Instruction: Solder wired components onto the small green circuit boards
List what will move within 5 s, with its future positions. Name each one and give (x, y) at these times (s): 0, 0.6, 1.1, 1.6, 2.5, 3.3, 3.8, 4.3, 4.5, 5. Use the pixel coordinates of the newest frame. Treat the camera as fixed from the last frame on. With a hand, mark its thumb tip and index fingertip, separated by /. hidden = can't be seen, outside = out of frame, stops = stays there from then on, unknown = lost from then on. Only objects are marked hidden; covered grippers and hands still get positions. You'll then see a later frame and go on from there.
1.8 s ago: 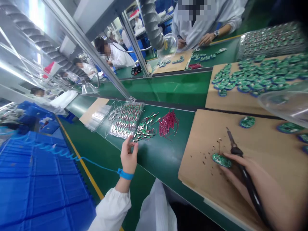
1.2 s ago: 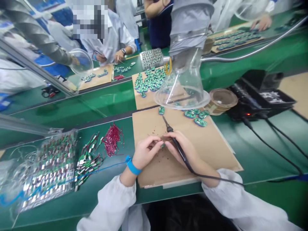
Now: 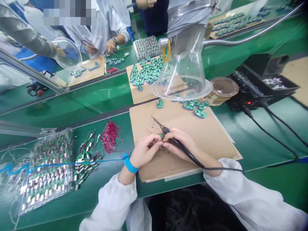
small green circuit board: (162, 137) (161, 138) (158, 140) (158, 141) (157, 141) (158, 142) stops
left hand: (162, 142)/(161, 143) (160, 141)/(158, 143) (154, 136)/(152, 139) (154, 139)/(153, 140) (152, 135)/(153, 137) (153, 137)/(153, 139) stops
right hand: (164, 145)/(164, 143) (165, 143)/(164, 143) (165, 142)/(161, 140) (165, 141)/(160, 137) stops

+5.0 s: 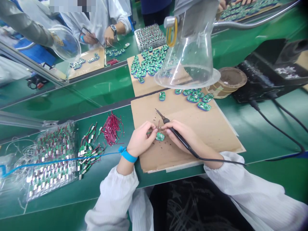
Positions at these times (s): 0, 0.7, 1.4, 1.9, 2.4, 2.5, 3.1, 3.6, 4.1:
black soldering iron: (179, 135) (179, 136) (179, 136) (179, 135) (194, 130) (195, 129) (195, 125) stops
right hand: (168, 131)/(163, 129) (168, 131)/(163, 129) (167, 132)/(162, 129) (167, 131)/(162, 129) (180, 126)/(181, 117) (181, 126)/(182, 118) (182, 125)/(183, 127) stops

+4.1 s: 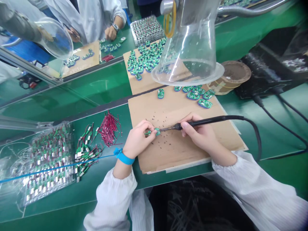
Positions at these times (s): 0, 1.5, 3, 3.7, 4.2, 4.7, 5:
right hand: (181, 123)/(182, 126) (182, 123)/(183, 127) (187, 118)/(184, 116) (182, 124)/(182, 127) (180, 126)/(180, 129) (188, 118)/(186, 120) (186, 118)/(183, 113)

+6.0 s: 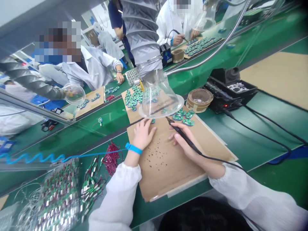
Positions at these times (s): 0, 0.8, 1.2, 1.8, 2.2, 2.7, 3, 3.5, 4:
black soldering iron: (184, 137) (170, 151) (169, 153) (170, 154) (173, 151) (184, 142) (185, 140) (183, 142) (182, 143)
small green circuit board: (153, 121) (159, 147) stops
short red wire: hidden hidden hidden (120, 148) (150, 147) (151, 149) (151, 145) stops
left hand: (154, 128)/(152, 121) (119, 146)/(118, 149) (115, 147)/(111, 151) (124, 145)/(124, 145) (151, 150)/(152, 152) (153, 151)/(153, 154) (154, 154)/(153, 158) stops
right hand: (175, 134)/(172, 125) (165, 152)/(158, 147) (165, 154)/(158, 149) (164, 153)/(158, 150) (165, 150)/(159, 146) (172, 142)/(172, 136) (177, 138)/(179, 142) (172, 143)/(175, 146) (171, 143)/(175, 147)

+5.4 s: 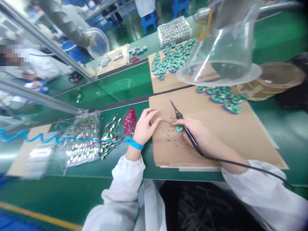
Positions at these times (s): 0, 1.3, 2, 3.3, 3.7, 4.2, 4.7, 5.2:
black soldering iron: (189, 133) (203, 130) (202, 132) (204, 133) (208, 131) (229, 125) stops
small green circuit board: (179, 128) (178, 128) (183, 124) (183, 125) stops
small wired component: hidden (160, 120) (173, 130) (169, 128) (167, 128) (170, 127) stops
short red wire: (167, 122) (173, 119) (172, 117) (172, 116) (172, 116) (174, 115) (173, 114) hidden
left hand: (157, 120)/(157, 114) (163, 122)/(161, 123) (183, 130)/(181, 131) (178, 126)/(175, 129) stops
right hand: (184, 132)/(174, 125) (192, 126)/(187, 122) (186, 128)/(187, 128) (188, 127)/(187, 128) (195, 126)/(193, 117) (213, 122)/(214, 127) (211, 123)/(213, 128) (210, 122)/(212, 127)

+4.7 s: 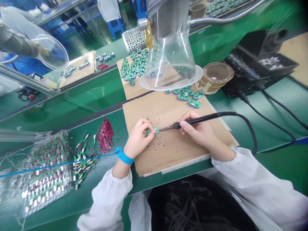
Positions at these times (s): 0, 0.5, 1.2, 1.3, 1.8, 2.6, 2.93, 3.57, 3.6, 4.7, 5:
black soldering iron: (193, 121) (192, 120) (193, 120) (193, 120) (192, 120) (202, 114) (204, 119) hidden hidden (163, 137) (166, 134)
small green circuit board: (156, 130) (156, 130) (156, 130) (156, 130) (156, 130) (151, 131) (92, 111) (63, 103) stops
small green circuit board: (168, 92) (168, 92) (168, 92) (168, 92) (168, 92) (168, 92) (170, 92) (172, 93) (170, 95) (151, 134) (150, 134)
small wired component: (147, 132) (147, 131) (147, 131) (146, 131) (146, 131) (145, 134) (81, 114) hidden hidden hidden hidden
left hand: (155, 131)/(153, 134) (154, 131)/(152, 134) (154, 131)/(152, 134) (155, 131)/(152, 134) (155, 131)/(152, 133) (151, 139)/(152, 135) (92, 124)/(87, 112) (172, 95)/(174, 91) (171, 98)/(173, 94) (96, 127)/(98, 129) (100, 127)/(100, 129)
right hand: (179, 122)/(182, 125) (179, 121)/(181, 124) (181, 119)/(183, 124) (180, 119)/(183, 124) (178, 121)/(182, 124) (190, 111)/(186, 111) (190, 113)/(183, 110) unknown

